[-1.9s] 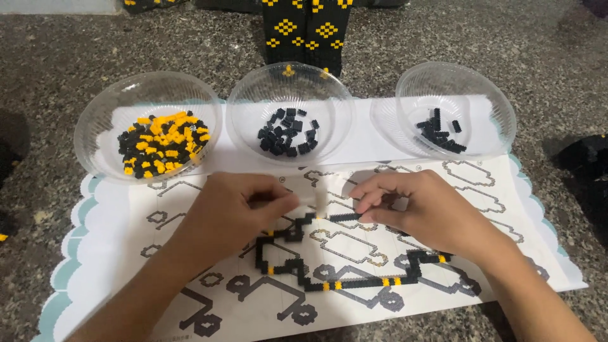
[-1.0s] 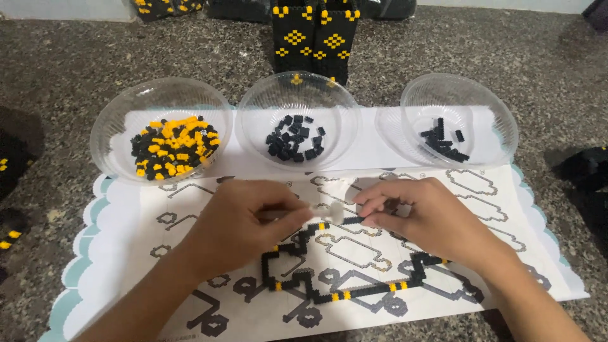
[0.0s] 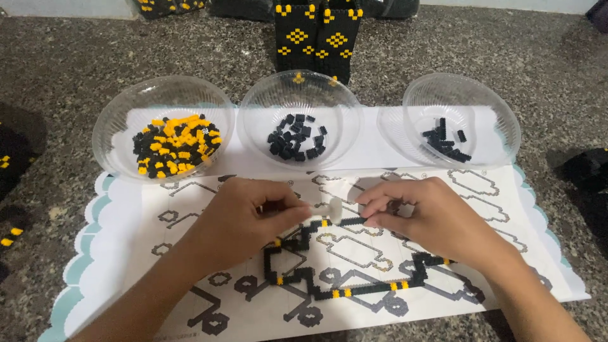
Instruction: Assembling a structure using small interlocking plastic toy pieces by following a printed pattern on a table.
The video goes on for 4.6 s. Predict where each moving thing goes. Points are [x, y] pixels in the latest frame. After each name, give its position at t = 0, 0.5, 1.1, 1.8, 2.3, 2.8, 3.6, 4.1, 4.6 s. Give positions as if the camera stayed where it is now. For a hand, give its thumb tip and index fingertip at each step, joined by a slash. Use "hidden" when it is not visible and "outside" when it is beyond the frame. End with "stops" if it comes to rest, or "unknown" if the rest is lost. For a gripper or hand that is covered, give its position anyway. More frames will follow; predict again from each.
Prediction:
black and yellow brick frame: [355, 257] [355, 258] [356, 257] [355, 258] [354, 249] [354, 250] [361, 126] [352, 193] [353, 223]
small white plastic hammer: [316, 211] [316, 221] [321, 217] [295, 215] [228, 221] [174, 246] hidden hidden hidden
left hand: [308, 212]/[298, 224] [308, 220]/[296, 233] [311, 220]/[303, 228] [283, 222]/[276, 226] [216, 232]/[216, 226] [262, 273]/[250, 237] [239, 132]/[242, 107] [270, 172]/[285, 151] [285, 213]/[291, 219]
right hand: [369, 223]/[354, 205] [369, 222]/[355, 206] [370, 223]/[356, 206] [369, 224]/[354, 206] [397, 196]/[382, 183] [430, 275]/[413, 220] [488, 124]/[460, 111] [444, 170]/[407, 155] [420, 198]/[403, 205]

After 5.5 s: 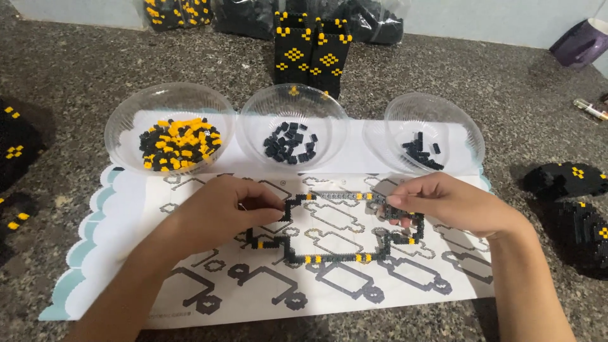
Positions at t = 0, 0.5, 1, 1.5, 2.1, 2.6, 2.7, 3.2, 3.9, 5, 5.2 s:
black and yellow brick frame: [335, 227] [338, 225] [338, 233] [325, 245] [331, 245] [329, 244] [329, 247] [334, 248] [337, 256] [330, 258] [327, 253]
small white plastic hammer: hidden hidden hidden [237, 195] [331, 199] [279, 205] [267, 206] [205, 213] stops
left hand: [278, 216]/[285, 210] [279, 215]/[283, 210] [267, 219]/[270, 207] [191, 227]/[228, 199] [313, 217]/[321, 204] [274, 207]/[306, 179] [257, 196]/[268, 184] [300, 215]/[310, 195] [310, 223]/[320, 208] [189, 132]/[189, 97] [184, 158]/[174, 117]
right hand: [390, 200]/[404, 224] [395, 199]/[402, 225] [389, 211]/[377, 212] [361, 223]/[357, 213] [361, 220]/[352, 207] [363, 222]/[350, 205] [364, 223]/[351, 207] [367, 226]/[357, 210] [345, 229]/[344, 221] [350, 230]/[346, 226] [353, 233]/[350, 228]

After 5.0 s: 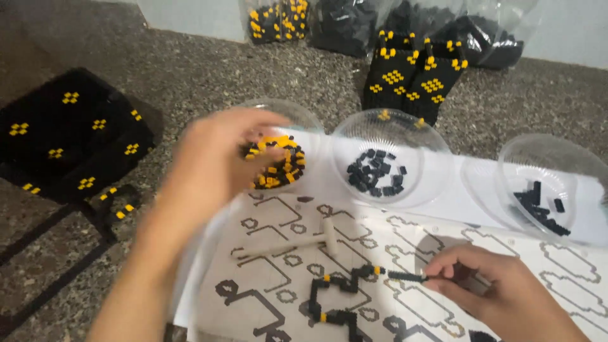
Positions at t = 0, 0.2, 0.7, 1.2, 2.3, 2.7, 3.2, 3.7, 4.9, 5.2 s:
black and yellow brick frame: [404, 314] [397, 304] [397, 295] [395, 292] [400, 312] [415, 322] [429, 330] stops
small yellow brick: hidden hidden hidden hidden hidden [398, 250] [412, 258] [427, 267] [419, 272] [420, 273]
left hand: [284, 158]/[290, 123] [267, 177]/[265, 135] [237, 150]/[274, 137] [252, 169]/[275, 164] [280, 136]/[289, 138] [399, 252]/[407, 254] [413, 263]/[427, 262] [425, 270]/[434, 264] [417, 274]/[424, 267] [417, 274]/[423, 270]
right hand: [432, 287]/[428, 281] [433, 288]/[430, 282] [431, 287]/[433, 281] [432, 285]/[431, 280] [429, 282]/[427, 281] [426, 282]/[422, 268] [436, 291]/[409, 276] [446, 287]/[434, 259] [439, 291]/[431, 260] [440, 292]/[431, 261]

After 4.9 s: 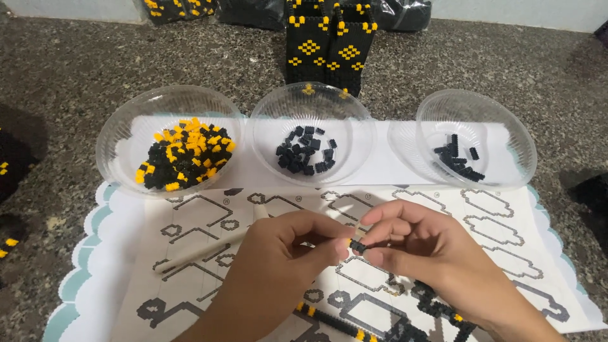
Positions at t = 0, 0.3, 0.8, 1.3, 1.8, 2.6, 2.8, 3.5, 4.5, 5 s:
small yellow brick: [348, 242] [348, 243] [349, 249] [352, 242] [350, 252] [354, 252] stops
left hand: [344, 245]/[353, 237] [345, 246]/[352, 240] [347, 248]/[350, 249] [324, 228]/[333, 207] [328, 251]/[342, 242] [337, 252]/[353, 243] [335, 248]/[353, 241] [337, 249]/[353, 243] [336, 251]/[355, 246] [337, 252]/[351, 248]
right hand: [370, 256]/[361, 227] [371, 257]/[360, 229] [366, 266]/[358, 231] [368, 257]/[346, 238] [359, 260]/[353, 250] [365, 262]/[361, 244] [365, 262]/[362, 244] [367, 264]/[362, 246] [369, 262]/[363, 245] [368, 265]/[364, 249]

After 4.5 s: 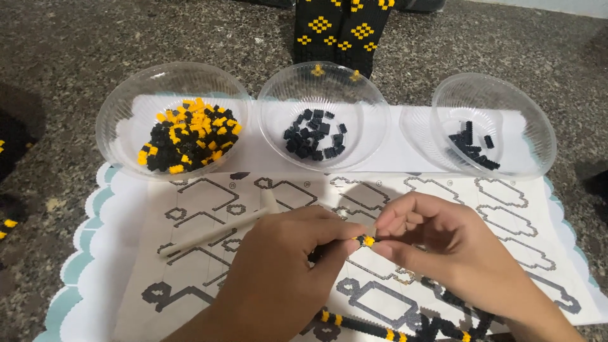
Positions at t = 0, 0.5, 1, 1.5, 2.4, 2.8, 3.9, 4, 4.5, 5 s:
black and yellow brick frame: [380, 294] [379, 296] [380, 297] [380, 297] [381, 299] [382, 298] [383, 296] [384, 297] [360, 256] [364, 266]
small white plastic hammer: [219, 232] [219, 232] [219, 232] [219, 232] [219, 232] [219, 232] [219, 232] [219, 232] [219, 232] [219, 217]
small yellow brick: [369, 241] [368, 245] [368, 247] [368, 247] [369, 249] [369, 248] [369, 247] [370, 247] [340, 215] [343, 228]
left hand: [349, 241]/[368, 236] [349, 242]/[364, 237] [351, 243]/[366, 235] [350, 244]/[365, 241] [349, 246]/[363, 244] [351, 245]/[364, 245] [352, 243]/[367, 239] [354, 243]/[370, 236] [323, 218]/[323, 211] [174, 268]/[200, 220]
right hand: [381, 252]/[375, 234] [380, 255]/[376, 239] [380, 256]/[376, 240] [379, 257]/[375, 241] [381, 259]/[376, 241] [382, 258]/[376, 240] [379, 256]/[377, 240] [379, 256]/[378, 239] [373, 230]/[365, 216] [376, 232]/[363, 223]

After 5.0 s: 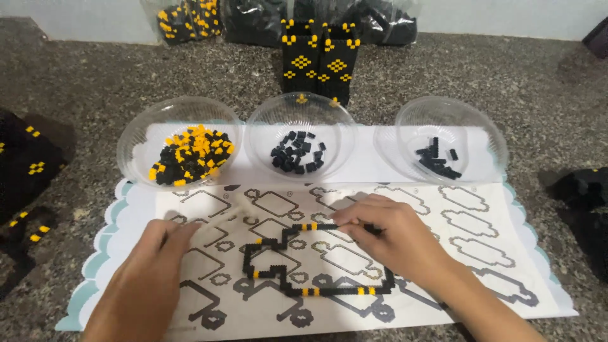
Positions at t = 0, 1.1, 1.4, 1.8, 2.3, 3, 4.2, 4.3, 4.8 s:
black and yellow brick frame: [333, 259] [339, 262] [337, 261] [336, 263] [338, 238] [334, 222] [333, 242] [334, 242] [328, 245]
small white plastic hammer: [214, 221] [296, 227] [269, 219] [297, 187] [259, 161] [259, 177] [282, 202] [287, 205] [278, 209]
small yellow brick: [314, 227] [316, 229] [316, 228] [316, 231] [319, 212] [320, 195] hidden hidden hidden
left hand: [176, 265]/[199, 226] [240, 271]/[266, 231] [229, 261]/[250, 221] [257, 201]/[282, 184] [235, 164]/[251, 195] [262, 209]/[243, 213] [266, 190]/[247, 219] [269, 193]/[249, 222] [266, 199]/[230, 222]
right hand: [343, 231]/[331, 223] [341, 229]/[340, 230] [355, 223]/[344, 214] [369, 237]/[361, 224] [381, 211]/[376, 183] [388, 198]/[387, 168] [367, 219]/[357, 198] [365, 218]/[358, 201] [368, 277]/[351, 199]

